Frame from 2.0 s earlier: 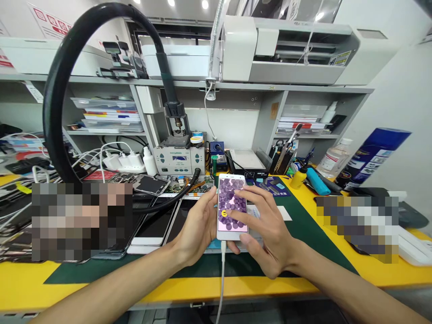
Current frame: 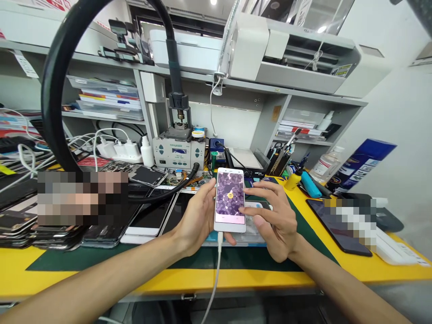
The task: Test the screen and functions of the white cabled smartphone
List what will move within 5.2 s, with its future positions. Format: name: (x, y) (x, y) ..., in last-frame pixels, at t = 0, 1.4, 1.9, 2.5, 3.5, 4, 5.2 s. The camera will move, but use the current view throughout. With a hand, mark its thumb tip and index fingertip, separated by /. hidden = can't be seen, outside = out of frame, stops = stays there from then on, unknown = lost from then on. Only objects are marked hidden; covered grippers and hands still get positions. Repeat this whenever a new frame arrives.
white smartphone: (230, 200) (233, 202) (234, 204) (235, 205) (225, 188) (227, 191) (229, 194)
white charging cable: (217, 272) (219, 269) (218, 270) (218, 272) (219, 255) (220, 246) (221, 245)
left hand: (217, 180)/(239, 182) (221, 182)/(240, 181) (223, 184)/(242, 185) (223, 185)/(242, 185) (210, 169)/(232, 176) (213, 172)/(232, 178) (215, 176)/(236, 184)
right hand: (259, 220)/(242, 212) (255, 210)/(244, 192) (250, 204)/(240, 182) (256, 201)/(252, 178) (238, 199)/(226, 180) (238, 208)/(225, 183) (238, 208)/(224, 184)

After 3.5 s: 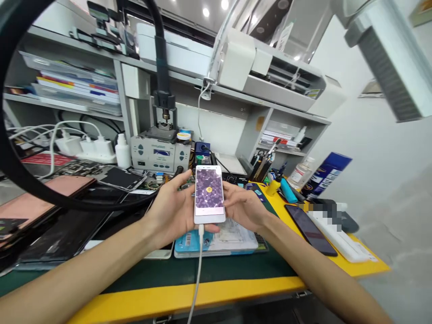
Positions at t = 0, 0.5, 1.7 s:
white charging cable: (199, 268) (201, 257) (203, 257)
left hand: (195, 173)/(217, 181) (197, 176)/(217, 183) (200, 180)/(221, 189)
right hand: (222, 205)/(211, 185) (222, 215)/(209, 188) (222, 214)/(209, 189)

